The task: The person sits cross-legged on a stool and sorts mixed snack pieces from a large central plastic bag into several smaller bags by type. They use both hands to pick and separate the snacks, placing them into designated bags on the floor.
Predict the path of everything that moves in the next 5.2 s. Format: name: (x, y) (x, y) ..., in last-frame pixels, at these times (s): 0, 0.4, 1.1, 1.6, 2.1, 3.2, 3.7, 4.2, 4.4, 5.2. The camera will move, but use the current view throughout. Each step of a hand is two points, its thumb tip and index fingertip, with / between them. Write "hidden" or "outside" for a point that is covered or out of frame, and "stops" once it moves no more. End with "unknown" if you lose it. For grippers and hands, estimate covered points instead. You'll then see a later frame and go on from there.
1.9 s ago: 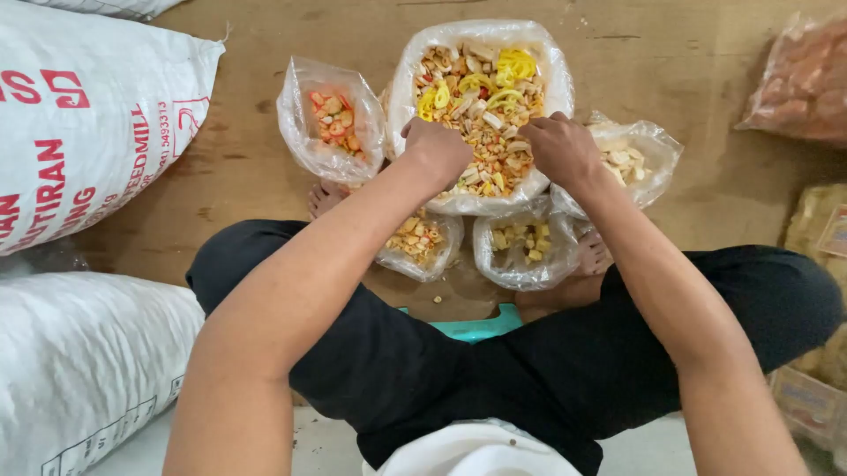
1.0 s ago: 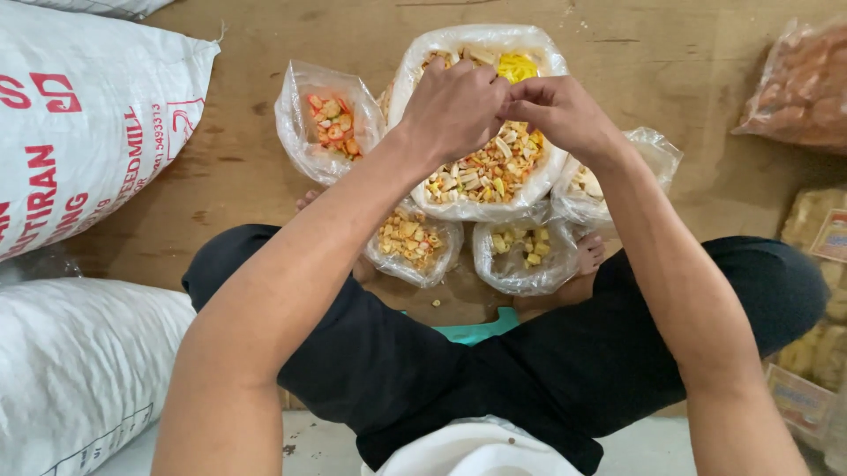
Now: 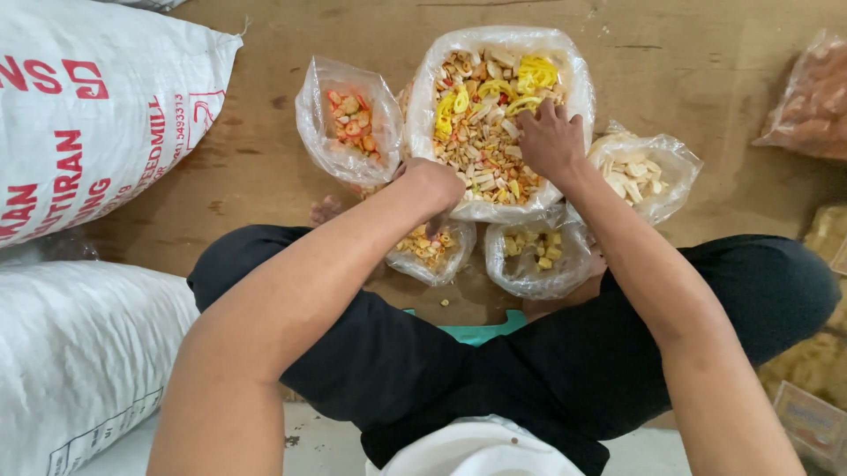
left hand: (434, 205)/(442, 207) (441, 197)/(441, 205) (474, 151)/(469, 137) (446, 183)/(452, 168) (426, 190)/(437, 172) (460, 151)/(461, 161) (420, 176)/(421, 167) (416, 154)/(417, 158) (418, 159)/(421, 159) (446, 139)/(448, 140)
right hand: (523, 138)/(522, 127) (523, 134)/(532, 127) (477, 149)/(475, 125) (488, 150)/(482, 140) (479, 157)/(474, 150) (472, 146)/(475, 156) (438, 174)/(430, 158) (449, 174)/(447, 170) (445, 177)/(451, 172) (461, 145)/(464, 146)

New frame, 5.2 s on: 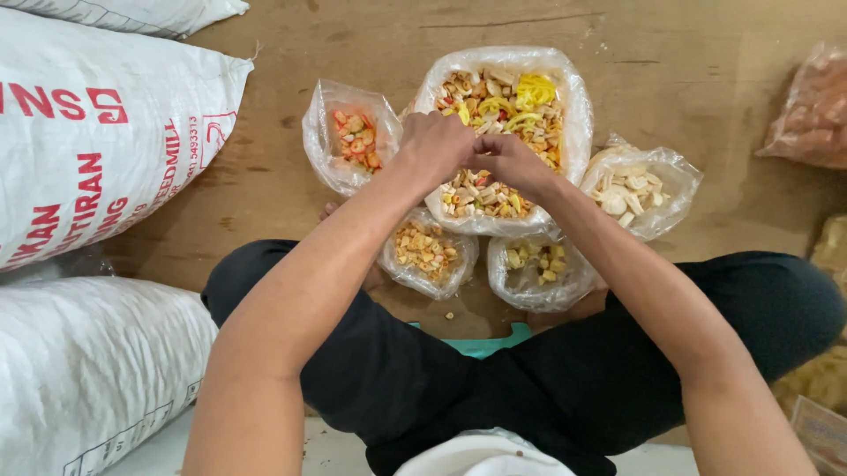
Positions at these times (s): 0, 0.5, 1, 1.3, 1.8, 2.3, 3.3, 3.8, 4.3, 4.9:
left hand: (449, 157)/(451, 158) (476, 170)/(476, 158) (442, 215)/(448, 192) (424, 252)/(426, 216) (434, 175)/(441, 170) (439, 216)/(436, 213) (513, 200)/(497, 198) (525, 192)/(533, 181) (467, 202)/(479, 180) (464, 197)/(462, 187)
right hand: (463, 164)/(466, 164) (484, 165)/(483, 165) (494, 202)/(488, 189) (502, 202)/(497, 199) (530, 166)/(523, 155) (680, 180)/(662, 162) (644, 221)/(637, 182) (614, 205)/(615, 178) (627, 213)/(626, 187) (596, 222)/(599, 199)

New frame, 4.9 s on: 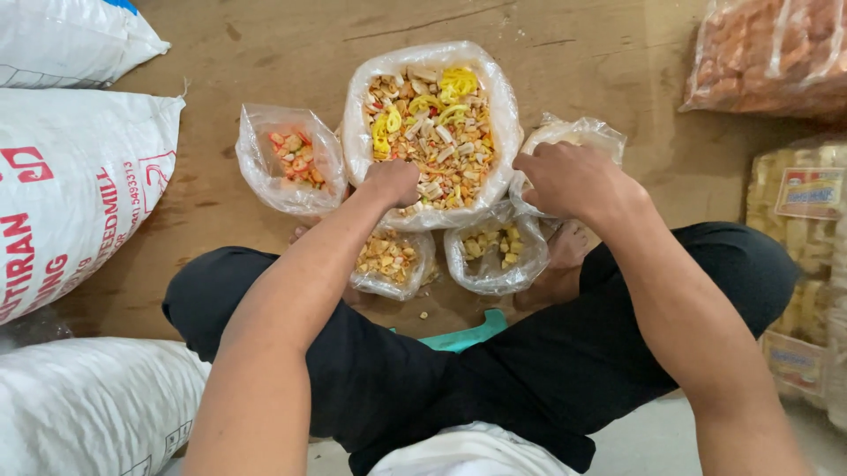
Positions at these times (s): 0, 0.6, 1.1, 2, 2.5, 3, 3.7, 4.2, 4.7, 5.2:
left hand: (411, 195)/(409, 187) (407, 205)/(408, 196) (403, 198)/(409, 187) (475, 163)/(501, 140) (424, 146)/(385, 144) (390, 220)/(381, 207) (381, 197)/(378, 172) (405, 178)/(397, 140) (382, 236)/(379, 236) (399, 235)/(391, 217)
right hand: (528, 196)/(529, 174) (527, 202)/(527, 179) (523, 206)/(526, 185) (523, 151)/(526, 139) (554, 157)/(543, 134) (452, 179)/(442, 170) (422, 168)/(418, 161) (391, 167)/(390, 141) (411, 177)/(401, 167) (411, 178)/(417, 173)

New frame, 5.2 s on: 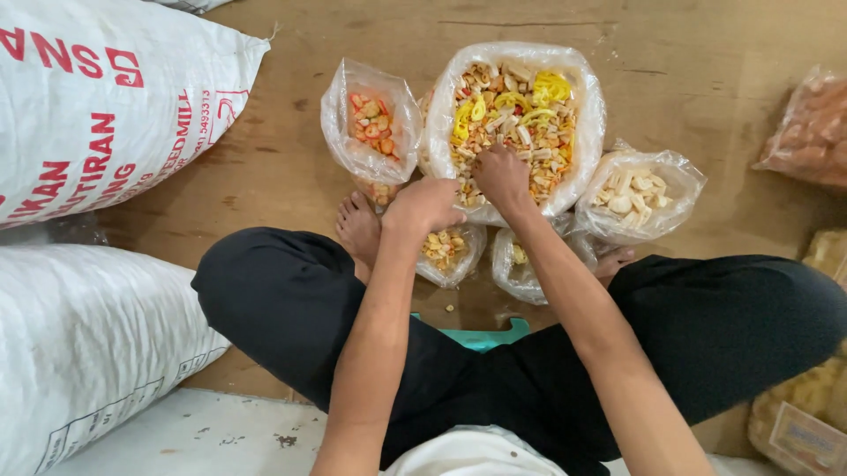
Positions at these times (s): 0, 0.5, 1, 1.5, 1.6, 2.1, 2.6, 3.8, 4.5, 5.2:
pale rectangular snack stick: hidden hidden hidden hidden hidden hidden hidden (522, 134) (612, 158) hidden
left hand: (466, 220)/(459, 201) (468, 217)/(458, 200) (472, 172)/(478, 152) (487, 159)/(491, 142) (486, 157)/(493, 140) (490, 151)/(490, 137) (494, 152)/(493, 137) (439, 231)/(437, 211) (493, 185)/(505, 180) (489, 185)/(491, 185)
right hand: (477, 169)/(482, 166) (479, 174)/(486, 175) (493, 155)/(495, 154) (494, 146)/(494, 144) (495, 144)/(493, 141) (502, 144)/(500, 130) (503, 144)/(503, 132) (520, 171)/(519, 159) (614, 172)/(616, 160) (576, 167)/(584, 151)

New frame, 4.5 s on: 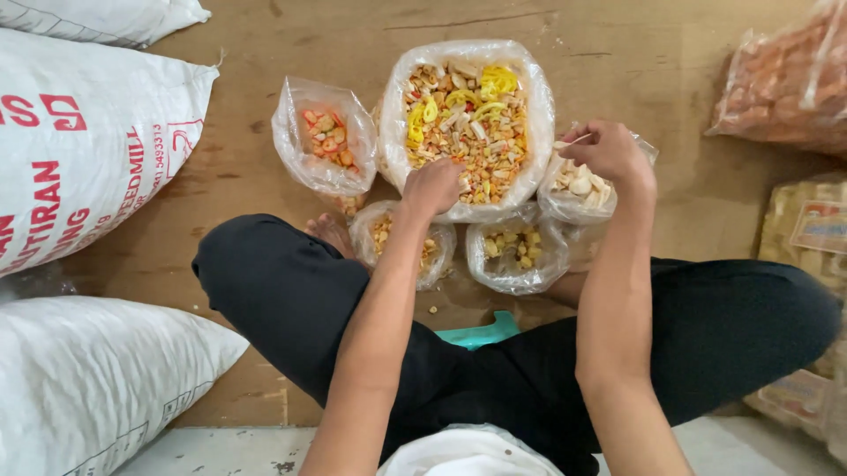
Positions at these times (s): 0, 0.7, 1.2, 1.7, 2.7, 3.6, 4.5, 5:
left hand: (456, 184)/(467, 178) (453, 184)/(455, 184) (502, 156)/(495, 135) (456, 190)/(466, 178) (501, 154)/(489, 137) (507, 162)/(501, 150) (443, 224)/(434, 203) (443, 203)/(442, 199)
right hand: (566, 157)/(567, 145) (529, 157)/(536, 140) (515, 139)/(513, 133) (604, 158)/(607, 159) (511, 157)/(517, 146) (515, 173)/(514, 138) (538, 176)/(521, 168) (501, 170)/(502, 178)

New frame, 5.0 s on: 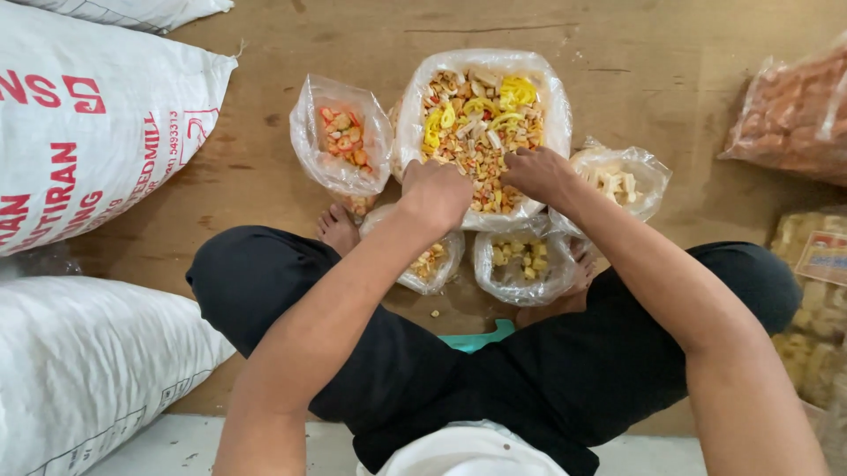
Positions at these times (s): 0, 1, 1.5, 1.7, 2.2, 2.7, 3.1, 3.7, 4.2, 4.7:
left hand: (455, 208)/(454, 204) (488, 173)/(484, 171) (496, 168)/(493, 177) (449, 208)/(447, 206) (425, 227)/(425, 231) (447, 200)/(449, 205) (501, 198)/(492, 159) (490, 191)/(486, 169) (446, 219)/(445, 216) (425, 209)/(424, 212)
right hand: (513, 179)/(513, 187) (507, 166)/(503, 161) (514, 149)/(510, 144) (513, 175)/(514, 164) (518, 187)/(516, 185) (514, 174)/(518, 172) (499, 175)/(496, 180) (502, 176)/(499, 177) (528, 180)/(524, 175) (520, 192)/(521, 183)

